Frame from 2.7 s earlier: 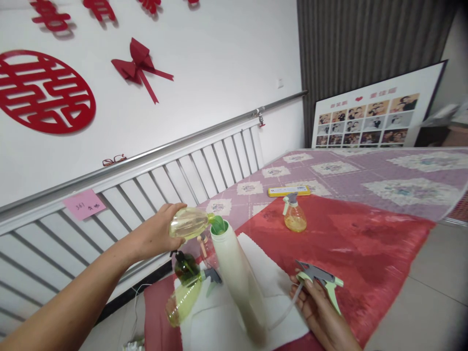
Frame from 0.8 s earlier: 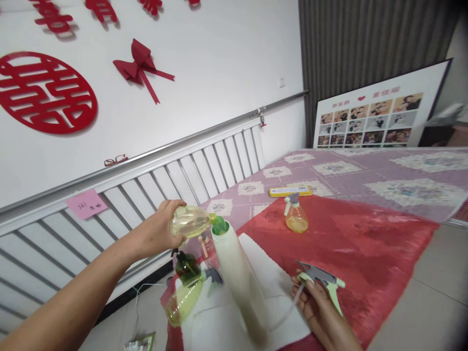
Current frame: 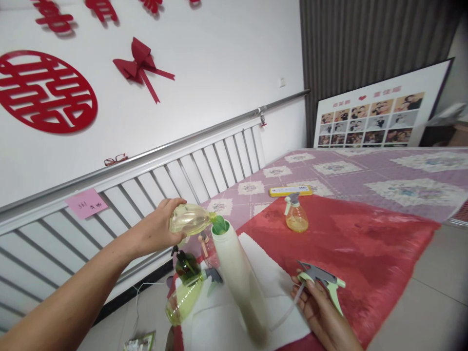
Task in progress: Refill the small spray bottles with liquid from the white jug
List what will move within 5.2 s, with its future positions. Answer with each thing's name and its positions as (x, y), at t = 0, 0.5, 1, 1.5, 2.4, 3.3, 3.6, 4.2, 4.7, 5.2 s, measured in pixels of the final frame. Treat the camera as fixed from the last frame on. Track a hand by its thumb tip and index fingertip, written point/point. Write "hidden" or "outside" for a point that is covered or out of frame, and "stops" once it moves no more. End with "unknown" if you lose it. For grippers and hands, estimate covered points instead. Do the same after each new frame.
smooth yellow translucent bottle: (191, 219) (190, 219) (190, 217) (191, 217) (199, 212) (161, 233) (180, 295) (194, 341) outside outside
gray and green trigger spray head: (322, 278) (322, 278) (321, 277) (321, 278) (318, 277) (321, 280) (328, 286) (268, 283) (215, 279) (204, 286)
left hand: (187, 232)/(187, 204) (184, 230)/(186, 202) (184, 230)/(187, 201) (184, 230)/(188, 201) (187, 222)/(203, 195) (162, 248)/(151, 218) (176, 313)/(167, 278) outside/(185, 321) outside/(180, 329) outside/(175, 333)

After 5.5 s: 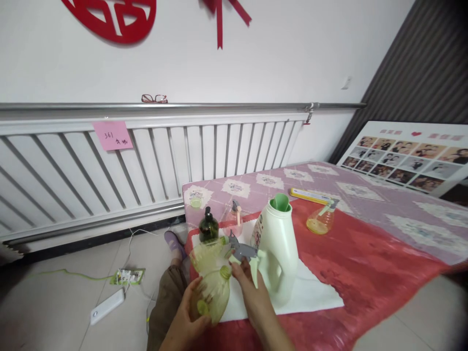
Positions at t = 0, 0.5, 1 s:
smooth yellow translucent bottle: (211, 294) (211, 286) (212, 277)
left hand: (206, 315)/(202, 278) (208, 305)/(195, 275) (212, 295)/(193, 269)
right hand: (235, 260)/(233, 251) (235, 260)/(229, 259) (254, 305)/(250, 302)

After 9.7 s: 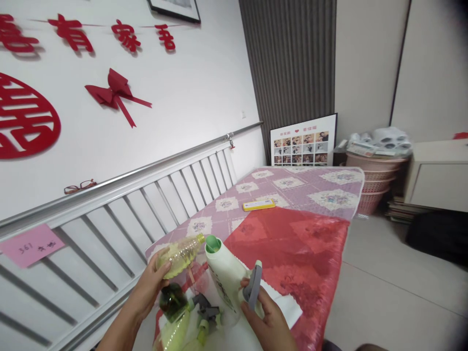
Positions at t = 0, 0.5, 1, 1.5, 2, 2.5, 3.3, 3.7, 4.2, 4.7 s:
ribbed yellow translucent bottle: (179, 255) (179, 254) (179, 251) (179, 249) (180, 248) stops
left hand: (172, 257)/(170, 248) (173, 254)/(172, 246) (174, 250)/(171, 241) (175, 248)/(170, 239) (175, 247)/(169, 238) stops

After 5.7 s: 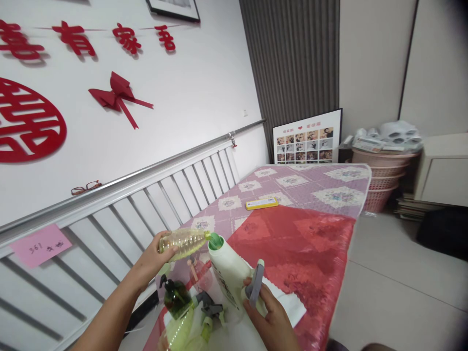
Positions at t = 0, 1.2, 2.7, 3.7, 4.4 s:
left hand: (178, 243)/(173, 234) (178, 240)/(173, 231) (179, 238)/(173, 228) (179, 236)/(174, 226) (181, 235)/(174, 222)

